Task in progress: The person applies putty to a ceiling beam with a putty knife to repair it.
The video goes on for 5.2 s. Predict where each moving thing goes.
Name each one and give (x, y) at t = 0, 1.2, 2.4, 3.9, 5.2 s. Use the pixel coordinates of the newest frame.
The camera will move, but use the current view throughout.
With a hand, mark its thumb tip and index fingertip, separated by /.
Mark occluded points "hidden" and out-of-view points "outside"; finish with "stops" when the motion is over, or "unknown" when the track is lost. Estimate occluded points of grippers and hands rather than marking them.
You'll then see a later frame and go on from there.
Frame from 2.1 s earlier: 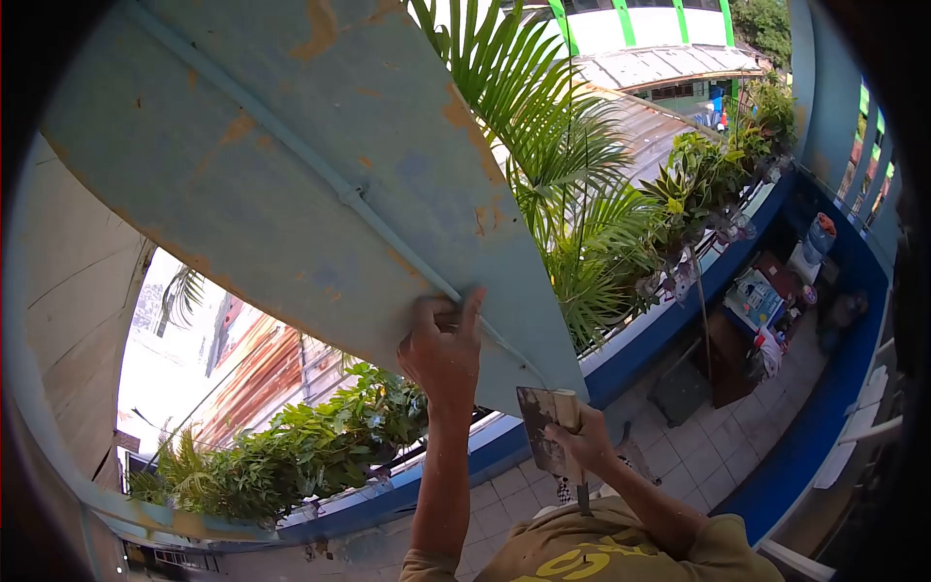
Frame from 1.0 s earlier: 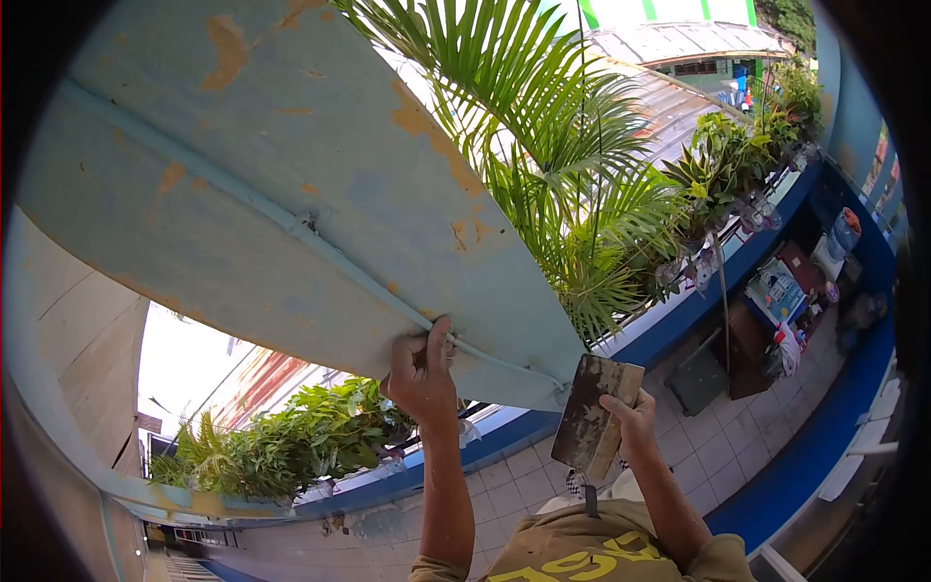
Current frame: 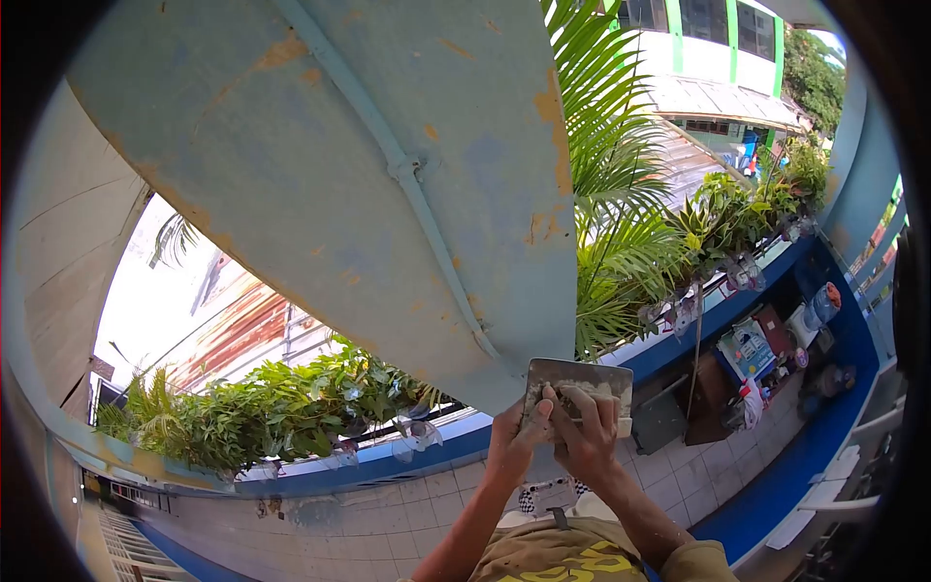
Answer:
wide metal putty knife with wooden grip: (579, 397) (576, 346) (577, 350) (570, 339) (573, 329)
left hand: (545, 406)/(548, 394) (537, 357)/(546, 364) (532, 359)/(543, 375) (526, 347)/(534, 369) (525, 337)/(531, 360)
right hand: (563, 425)/(553, 391) (562, 360)/(553, 348) (562, 366)/(554, 352) (557, 353)/(551, 340) (557, 340)/(547, 323)

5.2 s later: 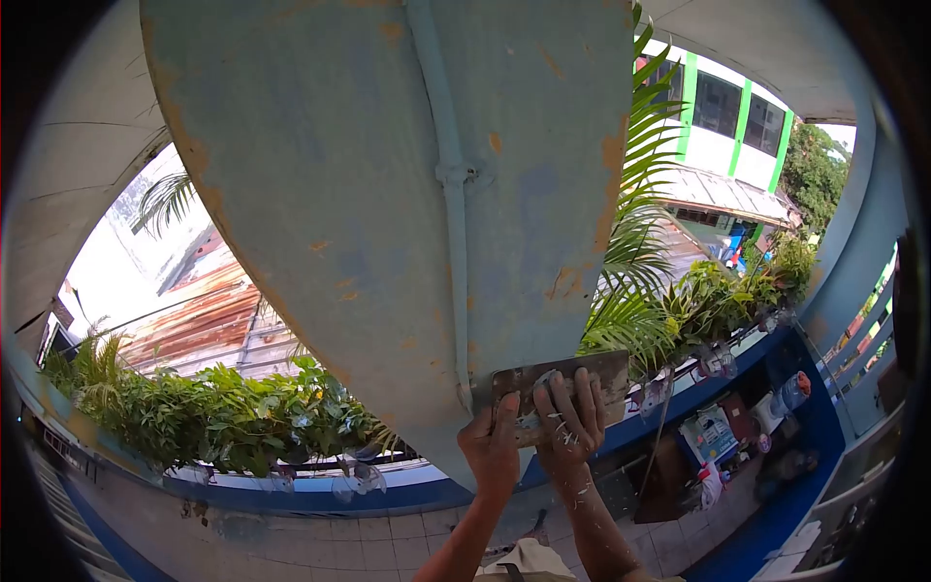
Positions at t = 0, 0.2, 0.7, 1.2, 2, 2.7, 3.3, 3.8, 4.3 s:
wide metal putty knife with wooden grip: (560, 397) (561, 397) (569, 352) (581, 341) (578, 366) (563, 381) (552, 382) (569, 361) (544, 383)
left hand: (509, 399)/(509, 423) (510, 391)/(511, 425) (502, 356)/(510, 389) (518, 342)/(518, 383) (518, 365)/(526, 385) (503, 378)/(509, 403) (511, 359)/(494, 395) (523, 336)/(511, 371) (497, 364)/(486, 389)
right hand: (541, 406)/(534, 388) (543, 410)/(537, 389) (554, 374)/(545, 347) (559, 364)/(555, 332) (559, 384)/(555, 359) (548, 393)/(538, 371) (528, 393)/(537, 358) (547, 386)/(556, 333) (510, 392)/(527, 359)

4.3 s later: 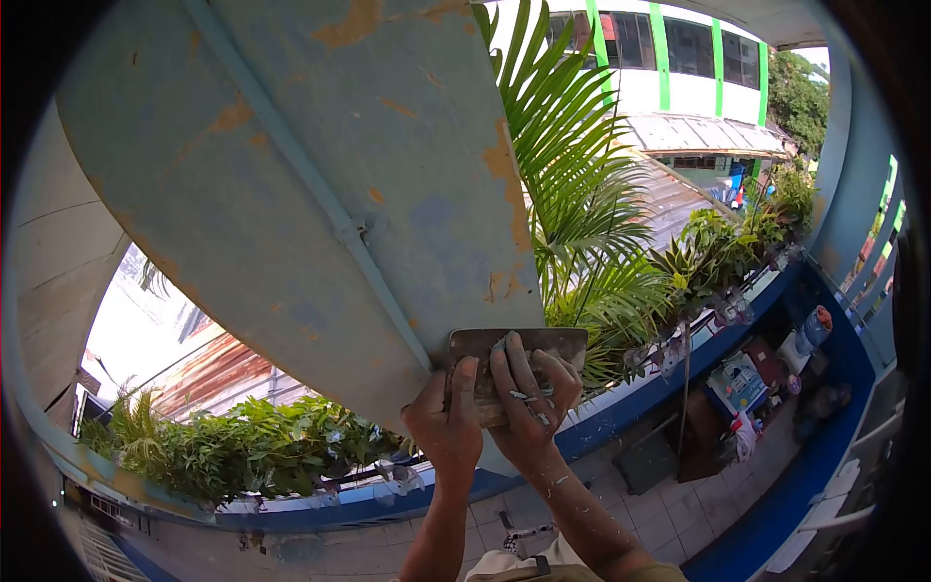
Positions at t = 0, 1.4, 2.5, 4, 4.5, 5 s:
wide metal putty knife with wooden grip: (516, 374) (570, 398) (538, 517) (619, 578) outside outside
left hand: (466, 363)/(463, 387) (560, 412)/(546, 415) (523, 507)/(524, 506) (399, 410)/(388, 395) (532, 531)/(522, 506) (543, 536)/(533, 527)
right hand: (489, 385)/(496, 355) (553, 412)/(571, 374) (543, 523)/(533, 498) outside outside outside

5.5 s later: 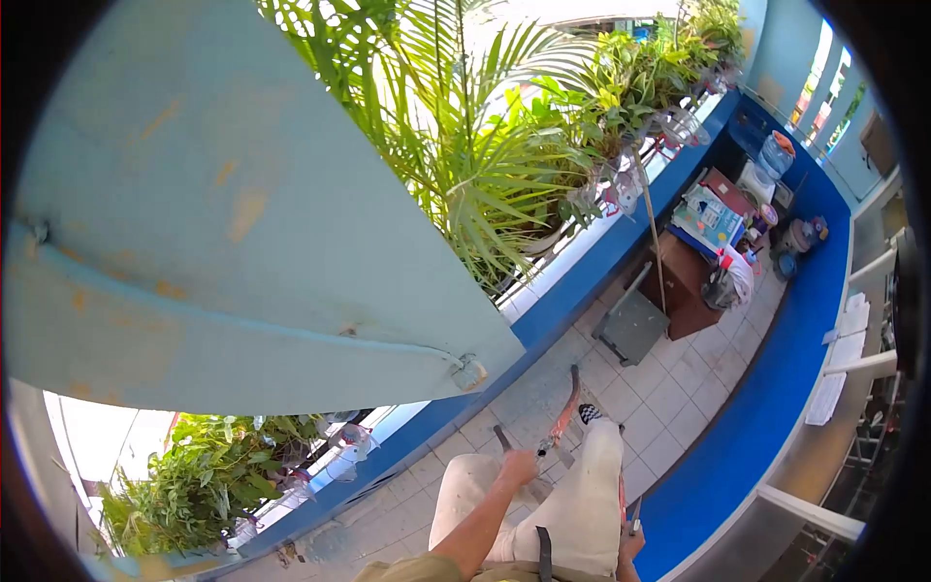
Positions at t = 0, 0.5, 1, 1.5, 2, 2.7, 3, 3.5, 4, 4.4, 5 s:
wide metal putty knife with wooden grip: (636, 517) hidden hidden hidden (639, 359) (377, 490) (339, 466) (336, 450) (284, 430) (250, 430) (261, 439)
left hand: (540, 461)/(531, 462) (537, 463)/(536, 457) (532, 464)/(528, 459) (536, 464)/(538, 451) (511, 444)/(507, 430) (365, 507)/(361, 494) (318, 504)/(310, 474) (302, 484)/(293, 456) (254, 443)/(253, 432) (226, 449)/(227, 437) (227, 448)/(229, 437)
right hand: (628, 520)/(629, 524) (655, 471)/(660, 471) (658, 402)/(663, 400) (641, 372)/(648, 368) (634, 380)/(640, 368) (395, 514)/(343, 491) (388, 488)/(355, 442) (373, 391)/(383, 387) (303, 364)/(330, 372) (268, 364)/(300, 378) (273, 372)/(300, 377)

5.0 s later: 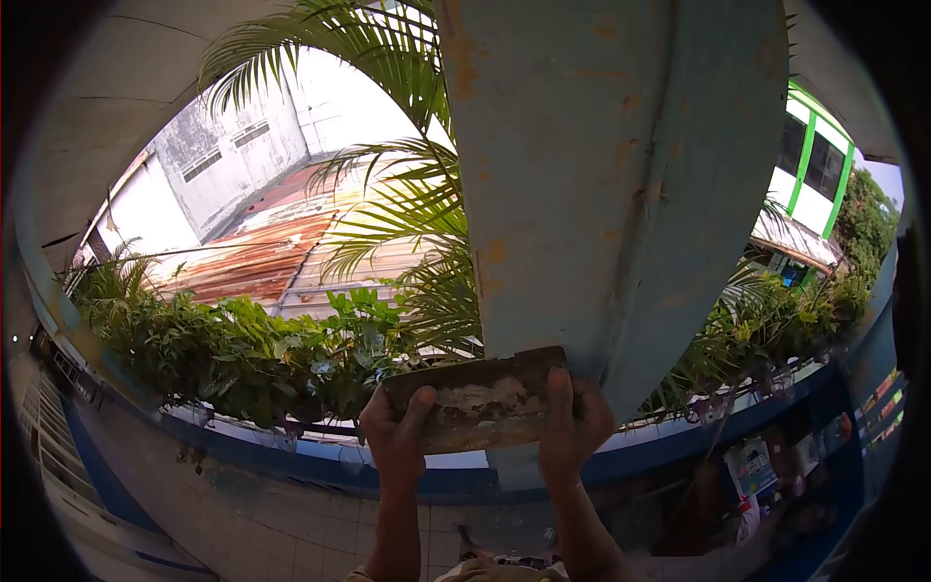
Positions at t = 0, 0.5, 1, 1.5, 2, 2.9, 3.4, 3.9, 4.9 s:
wide metal putty knife with wooden grip: (477, 402) (473, 392) (464, 374) (461, 391) (454, 342) (490, 414) (498, 411) (504, 392) (502, 361)
left hand: (428, 384)/(421, 376) (424, 376)/(417, 368) (408, 352)/(402, 344) (412, 371)/(406, 363) (401, 331)/(397, 322) (455, 397)/(446, 394) (458, 388)/(447, 387) (459, 372)/(445, 368) (443, 333)/(433, 332)
right hand: (559, 370)/(556, 385) (559, 361)/(554, 379) (556, 335)/(554, 354) (543, 369)/(542, 382) (562, 326)/(558, 345) (570, 397)/(558, 416) (582, 381)/(569, 401) (592, 369)/(579, 398) (604, 321)/(590, 342)

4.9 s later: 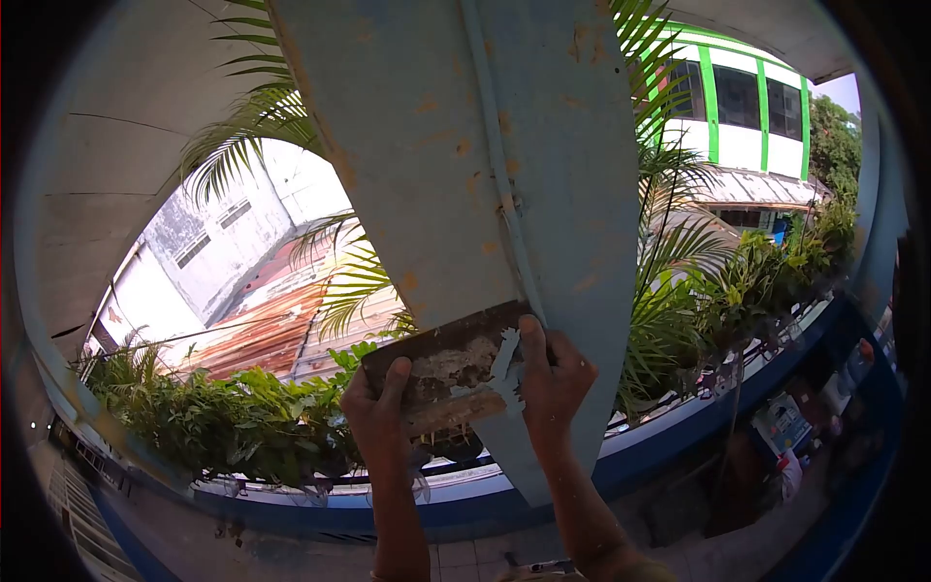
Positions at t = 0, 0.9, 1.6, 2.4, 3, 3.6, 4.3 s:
wide metal putty knife with wooden grip: (451, 368) (468, 503) (485, 438) (465, 418) (465, 428) (460, 421) (468, 420)
left hand: (400, 355)/(396, 357) (445, 484)/(437, 481) (447, 442)/(448, 429) (417, 423)/(423, 414) (417, 428)/(423, 420) (408, 420)/(414, 411) (420, 419)/(423, 411)
right hand: (528, 318)/(526, 339) (507, 541)/(512, 492) (509, 440)/(496, 422) (490, 424)/(476, 409) (485, 432)/(478, 417) (481, 427)/(470, 407) (491, 423)/(481, 404)

